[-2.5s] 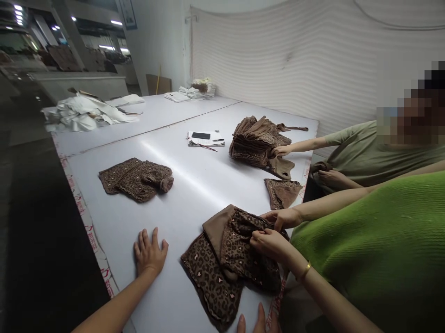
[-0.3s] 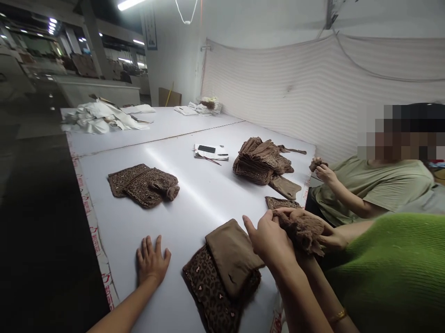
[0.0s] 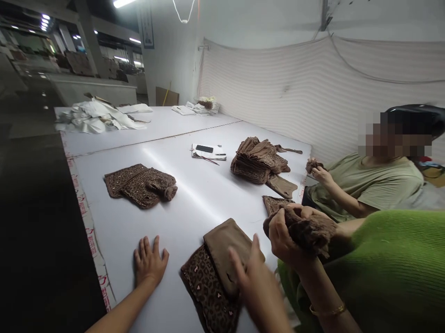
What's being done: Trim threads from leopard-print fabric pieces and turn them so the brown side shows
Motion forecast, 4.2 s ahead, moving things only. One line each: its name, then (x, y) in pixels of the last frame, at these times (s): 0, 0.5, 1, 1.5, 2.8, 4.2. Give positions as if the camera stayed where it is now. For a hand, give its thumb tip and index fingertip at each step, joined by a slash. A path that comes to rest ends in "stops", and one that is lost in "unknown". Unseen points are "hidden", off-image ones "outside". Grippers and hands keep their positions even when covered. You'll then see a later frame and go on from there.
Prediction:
right hand: (255, 223)/(261, 213) (307, 234)/(295, 206) (283, 241)/(262, 233) (266, 235)/(262, 229) (264, 236)/(259, 227) (257, 249)/(249, 234)

